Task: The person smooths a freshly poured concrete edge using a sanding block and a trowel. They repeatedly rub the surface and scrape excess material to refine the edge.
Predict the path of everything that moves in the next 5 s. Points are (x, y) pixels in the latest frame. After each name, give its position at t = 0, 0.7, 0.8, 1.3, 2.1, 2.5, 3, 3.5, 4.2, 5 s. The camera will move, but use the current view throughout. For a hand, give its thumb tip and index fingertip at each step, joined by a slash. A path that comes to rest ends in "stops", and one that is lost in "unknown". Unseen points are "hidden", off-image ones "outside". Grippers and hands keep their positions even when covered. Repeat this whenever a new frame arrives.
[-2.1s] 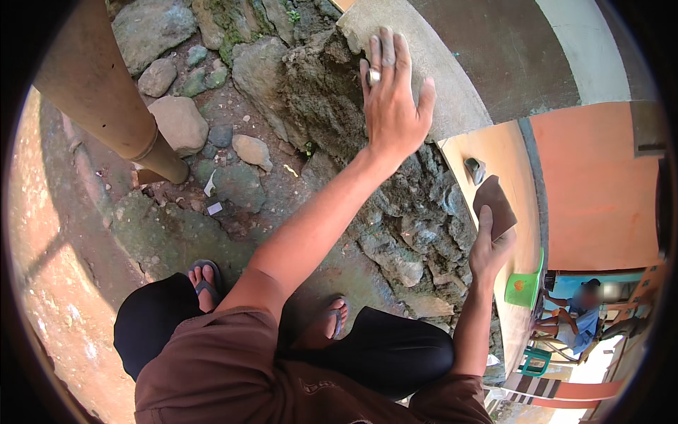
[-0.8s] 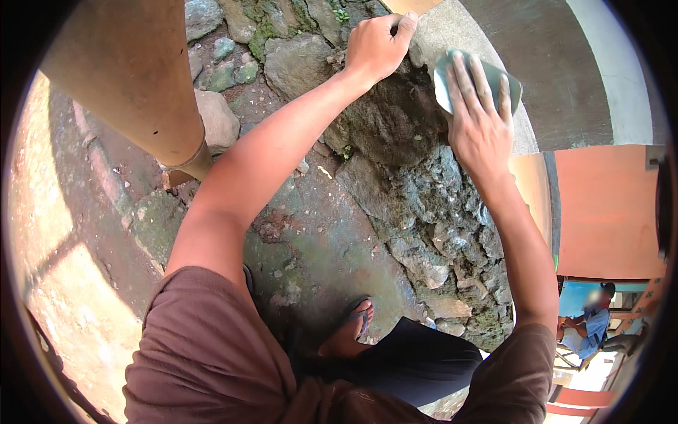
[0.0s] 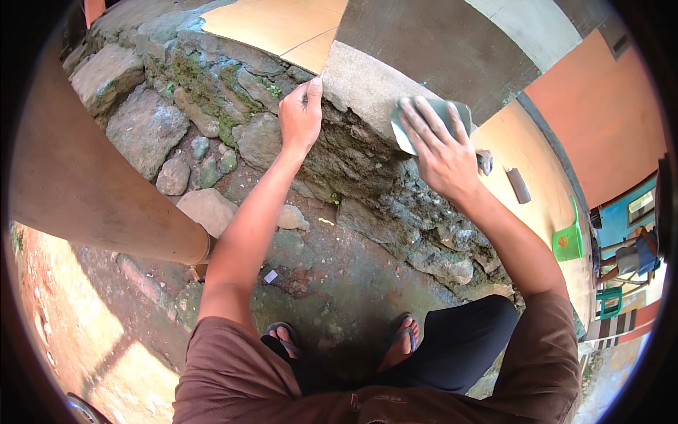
folded sandpaper sheet with pale blue backing: (430, 125) (405, 72) (453, 115) (453, 119) (394, 60) (358, 41) (369, 54) (378, 79) (330, 61) (453, 144)
left hand: (316, 79)/(316, 84) (316, 72)/(317, 83) (315, 75)/(313, 82) (316, 72)/(315, 80) (322, 73)/(318, 77) (323, 70)/(324, 74) (321, 70)/(322, 71) (319, 71)/(321, 69) (308, 80)/(310, 80) (290, 78)/(298, 75)
right hand: (417, 143)/(401, 110) (402, 101)/(382, 68) (437, 134)/(421, 101) (438, 136)/(424, 106) (390, 85)/(363, 55) (344, 70)/(327, 35) (363, 83)/(344, 50) (384, 101)/(366, 67) (343, 84)/(337, 45) (435, 157)/(424, 121)

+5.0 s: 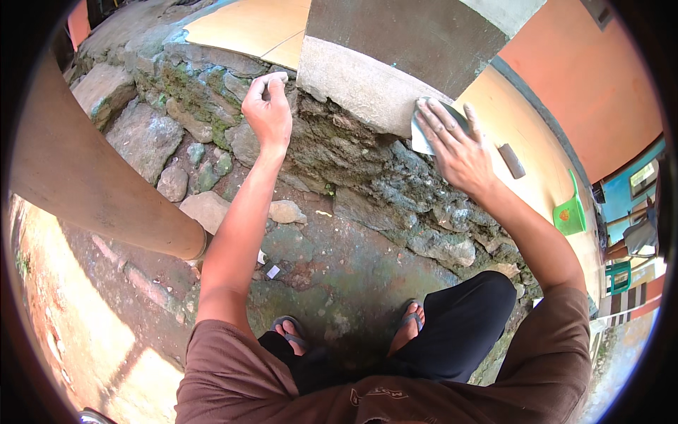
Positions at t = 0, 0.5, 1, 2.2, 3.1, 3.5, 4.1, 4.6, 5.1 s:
folded sandpaper sheet with pale blue backing: (439, 127) (425, 128) (409, 152) (478, 198) (371, 106) (306, 94) (354, 100) (370, 131) (387, 145)
left hand: (274, 80)/(282, 77) (274, 77)/(285, 73) (309, 88)/(322, 74) (494, 223)/(482, 192) (410, 118)/(379, 93) (353, 76)/(342, 74) (393, 102)/(364, 82) (399, 129)/(372, 110) (411, 144)/(387, 125)
right hand: (423, 143)/(407, 108) (416, 143)/(404, 105) (398, 168)/(396, 149) (491, 179)/(483, 196) (476, 199)/(482, 187) (473, 202)/(477, 192) (450, 224)/(458, 198) (431, 239)/(441, 206) (428, 239)/(436, 206)

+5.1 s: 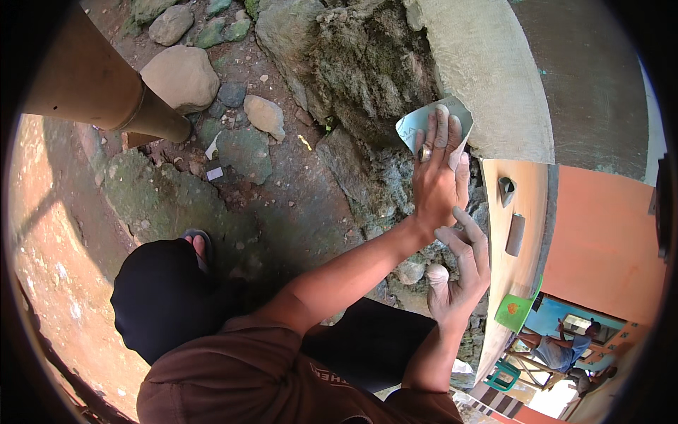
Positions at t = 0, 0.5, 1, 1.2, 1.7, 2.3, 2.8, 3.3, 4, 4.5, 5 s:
folded sandpaper sheet with pale blue backing: (434, 127) (447, 123) (453, 117) (387, 19) outside (407, 8) (415, 46) outside (394, 0) (414, 18) (393, 2)
left hand: (461, 148)/(452, 108) (473, 144)/(469, 102) (478, 139)/(474, 97) (468, 32)/(454, 8) (458, 15)/outside (461, 43)/(444, 5) (453, 60)/(438, 20) (432, 11)/outside outside (436, 16)/(420, 2) outside
right hand: (415, 272)/(440, 234) (416, 277)/(433, 236) (395, 281)/(417, 238) (396, 290)/(417, 245) (397, 287)/(416, 246) (388, 272)/(409, 238) (392, 277)/(410, 239) (392, 295)/(411, 254) (383, 297)/(404, 254) (383, 292)/(403, 252) (379, 291)/(400, 251)

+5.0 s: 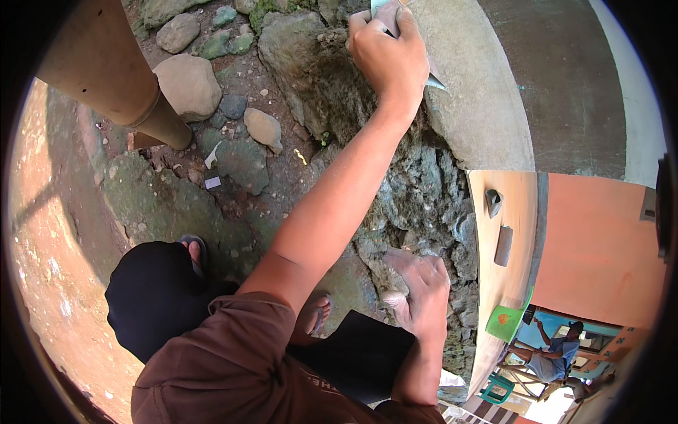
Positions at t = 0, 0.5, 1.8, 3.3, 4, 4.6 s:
folded sandpaper sheet with pale blue backing: (394, 26) (398, 28) (386, 12) hidden (331, 3) (387, 6)
left hand: (410, 20)/(403, 21) (413, 14)/(406, 17) (405, 15)/(399, 0) unknown
right hand: (373, 296)/(393, 260) (374, 291)/(394, 257) (366, 293)/(385, 256) (332, 269)/(355, 243) (342, 293)/(367, 261) (361, 321)/(389, 288)

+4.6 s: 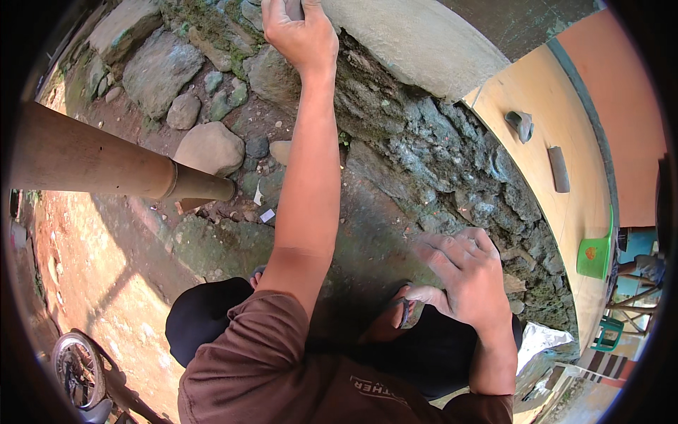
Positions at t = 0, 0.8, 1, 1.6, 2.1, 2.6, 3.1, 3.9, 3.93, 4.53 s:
folded sandpaper sheet with pale blue backing: (293, 10) (297, 17) (296, 12) (305, 26) (325, 36) (339, 41) (329, 31) (352, 36) (342, 29) (351, 32)
left hand: outside (311, 0)/(301, 1) (307, 1)/(298, 2) (306, 4)/(298, 10) (299, 0)/(302, 11) (307, 3)/(305, 13) outside/(296, 5) (309, 0)/(312, 9) outside/(309, 7) outside/(317, 4)
right hand: (404, 294)/(425, 252) (403, 287)/(420, 246) (407, 283)/(424, 242) (406, 285)/(422, 245) (405, 283)/(421, 243) (401, 288)/(420, 246) (400, 287)/(416, 244) (397, 277)/(411, 240) stops

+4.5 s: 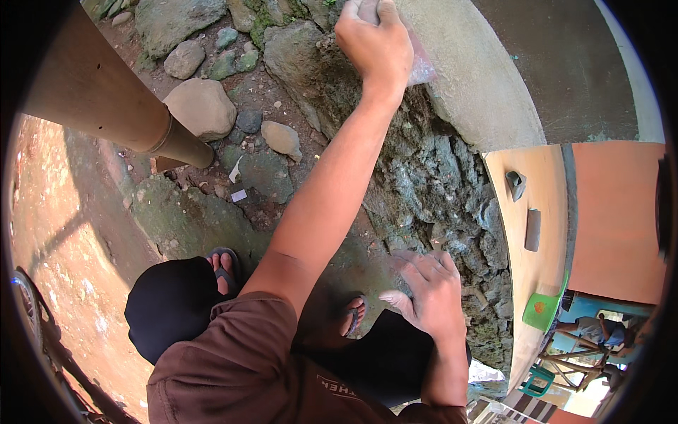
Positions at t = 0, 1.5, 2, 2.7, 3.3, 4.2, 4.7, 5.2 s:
folded sandpaper sheet with pale blue backing: (408, 53) (407, 60) (402, 50) (415, 69) (419, 68) (425, 80) (408, 48) (419, 60)
left hand: (392, 2)/(387, 10) (377, 6)/(376, 16) outside/(370, 10) (388, 17)/(382, 26) (387, 17)/(385, 22) (400, 27)/(396, 35) (383, 3)/(379, 14) (387, 12)/(384, 20)
right hand: (376, 297)/(396, 264) (376, 309)/(396, 275) (375, 306)/(394, 270) (375, 307)/(395, 273) (376, 306)/(395, 273) (375, 304)/(395, 270) (372, 304)/(391, 269) (378, 311)/(398, 278)

